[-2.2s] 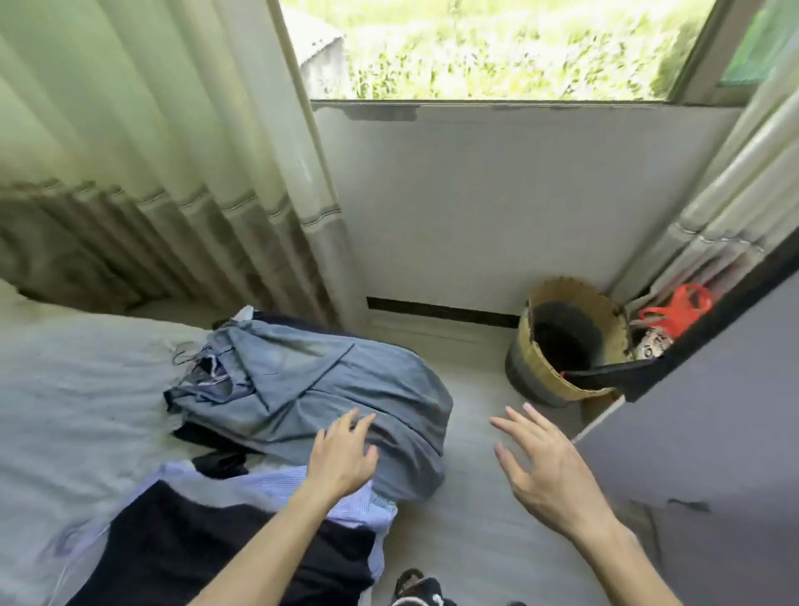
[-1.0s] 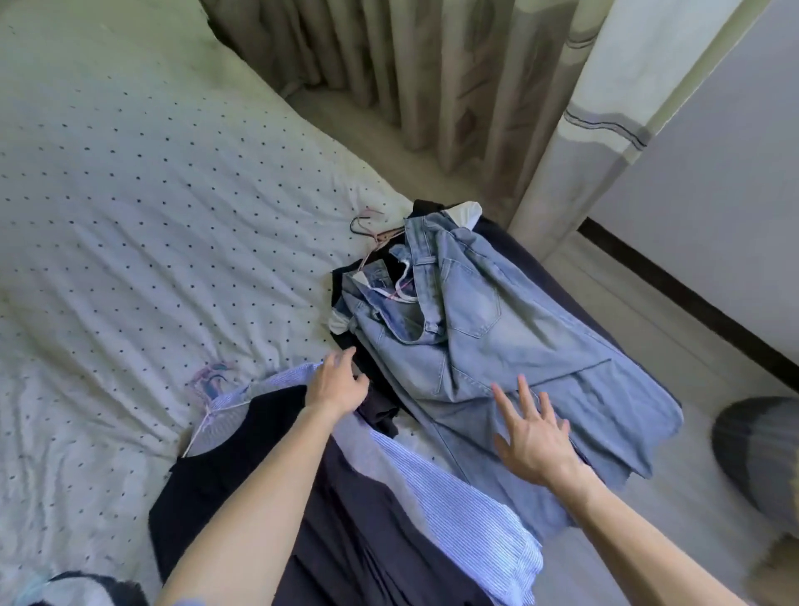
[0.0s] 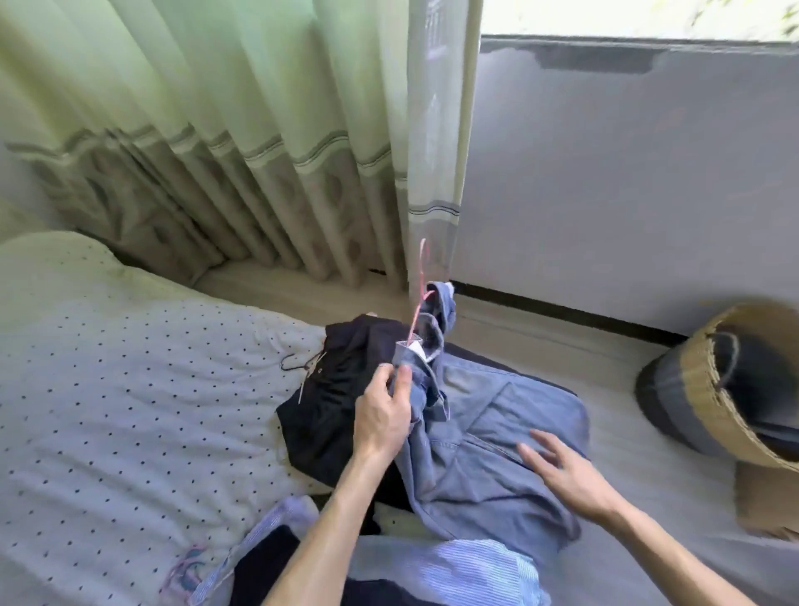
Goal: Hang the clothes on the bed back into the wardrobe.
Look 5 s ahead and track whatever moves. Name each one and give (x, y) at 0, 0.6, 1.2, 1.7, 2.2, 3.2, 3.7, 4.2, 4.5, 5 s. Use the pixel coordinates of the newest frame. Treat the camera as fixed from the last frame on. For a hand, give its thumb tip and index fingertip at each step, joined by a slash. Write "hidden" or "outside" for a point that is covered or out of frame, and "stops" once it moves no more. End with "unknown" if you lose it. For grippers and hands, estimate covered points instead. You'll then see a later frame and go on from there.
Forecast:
faded blue jeans on pink hanger: (481, 431) outside outside hidden hidden hidden hidden hidden hidden hidden
left hand: (406, 364)/(405, 389) outside unknown
right hand: (517, 449)/(525, 435) outside unknown

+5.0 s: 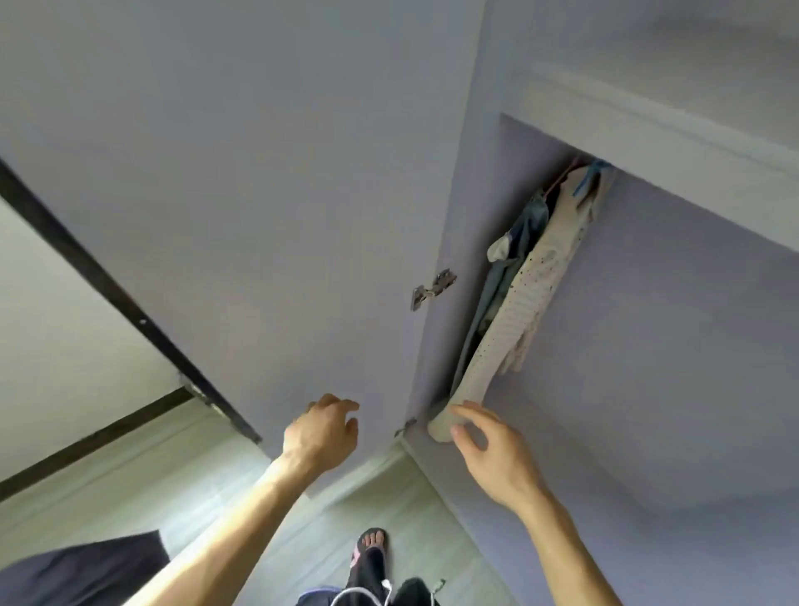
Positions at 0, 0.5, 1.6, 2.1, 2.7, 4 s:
black trousers on white hanger: (81, 572) (81, 572) (81, 572) outside outside outside
left hand: (353, 414)/(360, 398) outside outside outside outside outside
right hand: (455, 427)/(449, 407) outside outside outside outside outside

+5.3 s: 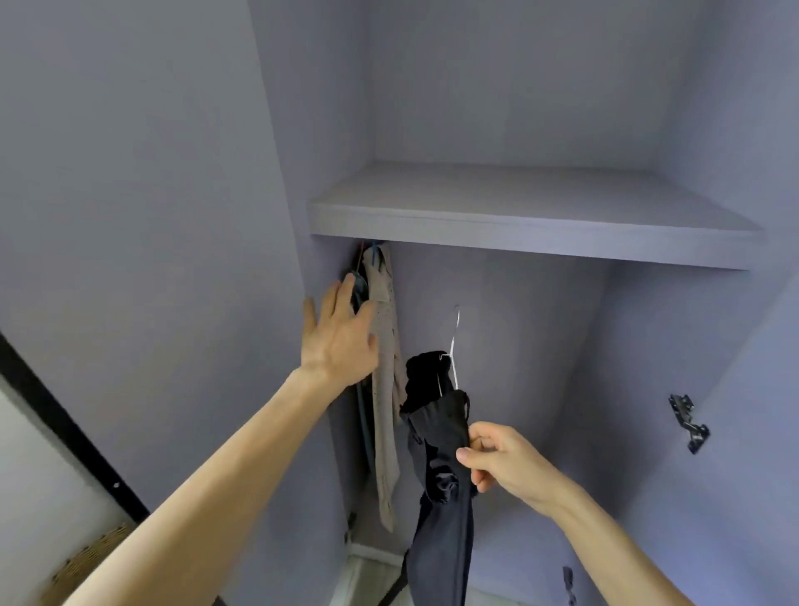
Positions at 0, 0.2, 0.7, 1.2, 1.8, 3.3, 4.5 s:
black trousers on white hanger: (439, 487) (435, 423) (421, 342) (402, 342) (392, 345) (355, 599) (355, 599)
left hand: (373, 331)/(372, 292) (307, 288)/(308, 240) (291, 274)/(289, 232) (296, 276)/(293, 234) (292, 277)/(289, 233) outside unknown
right hand: (462, 455)/(472, 461) (441, 391)/(453, 398) (413, 305)/(424, 304) (392, 299)/(393, 297) (362, 308)/(365, 305) outside unknown

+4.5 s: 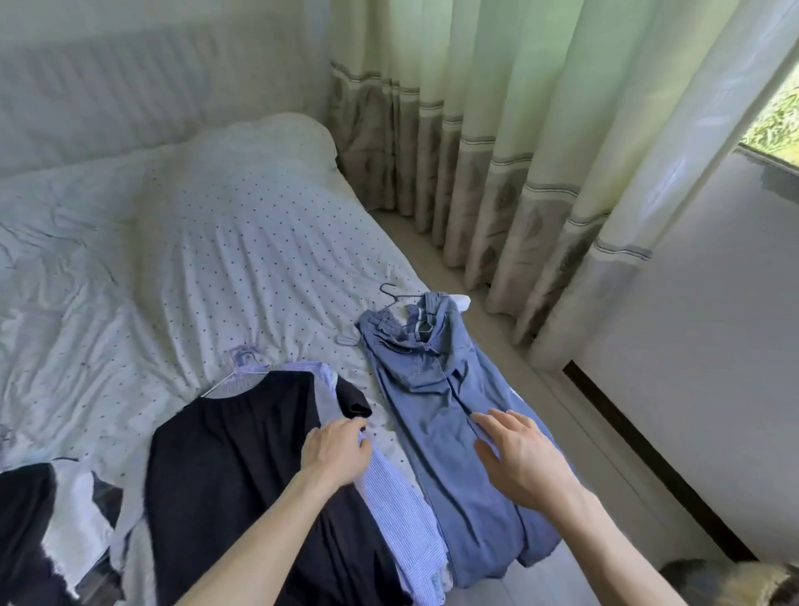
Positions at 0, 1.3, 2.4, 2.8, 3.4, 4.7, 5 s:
blue jeans on dark hanger: (456, 425) (448, 390) outside outside hidden hidden hidden
left hand: (364, 436)/(367, 417) (377, 308)/(372, 318) outside unknown
right hand: (477, 437)/(474, 419) (432, 390)/(443, 386) outside unknown

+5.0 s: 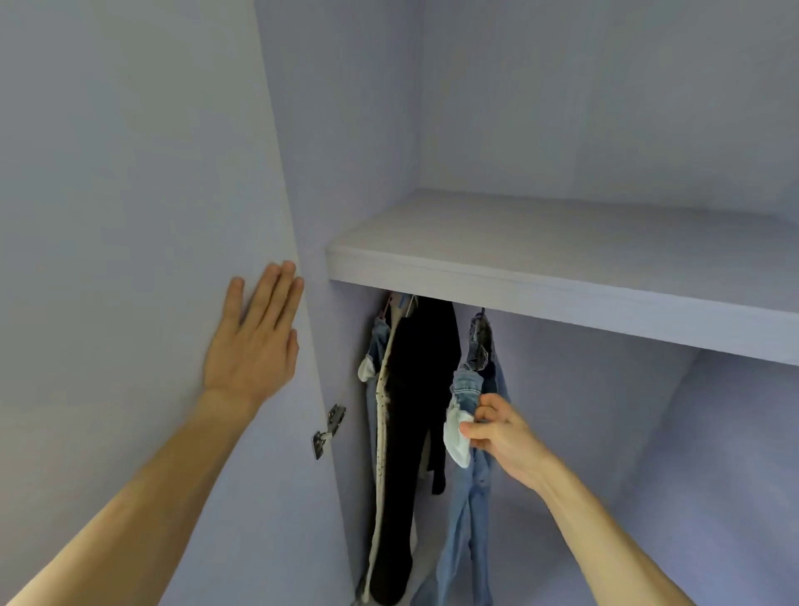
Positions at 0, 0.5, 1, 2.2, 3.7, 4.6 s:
blue jeans on dark hanger: (471, 462) (448, 397) (427, 400) hidden hidden hidden
right hand: (463, 432)/(468, 416) (432, 356)/(433, 348) (394, 355)/(407, 333) outside unknown

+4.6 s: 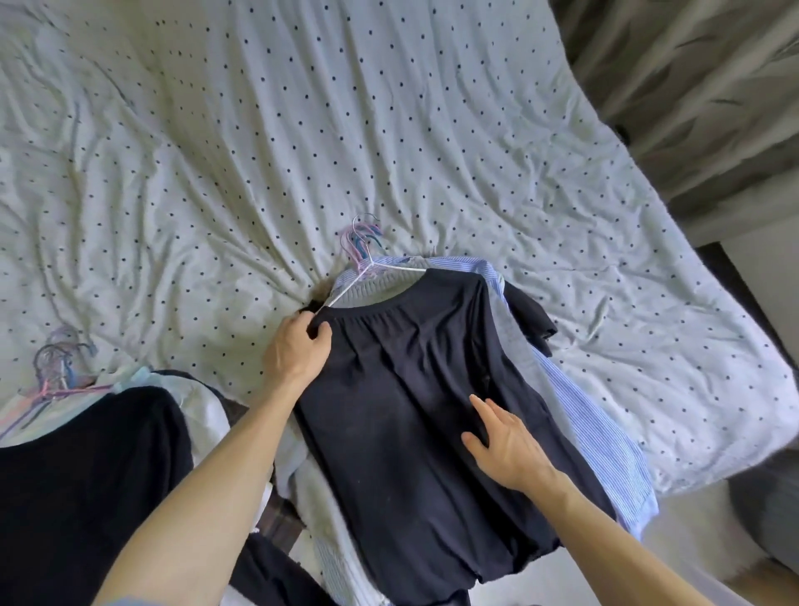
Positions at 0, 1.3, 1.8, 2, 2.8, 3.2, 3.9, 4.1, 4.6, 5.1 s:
black long-sleeved top on white hanger: (418, 431) outside hidden hidden hidden hidden hidden hidden hidden hidden

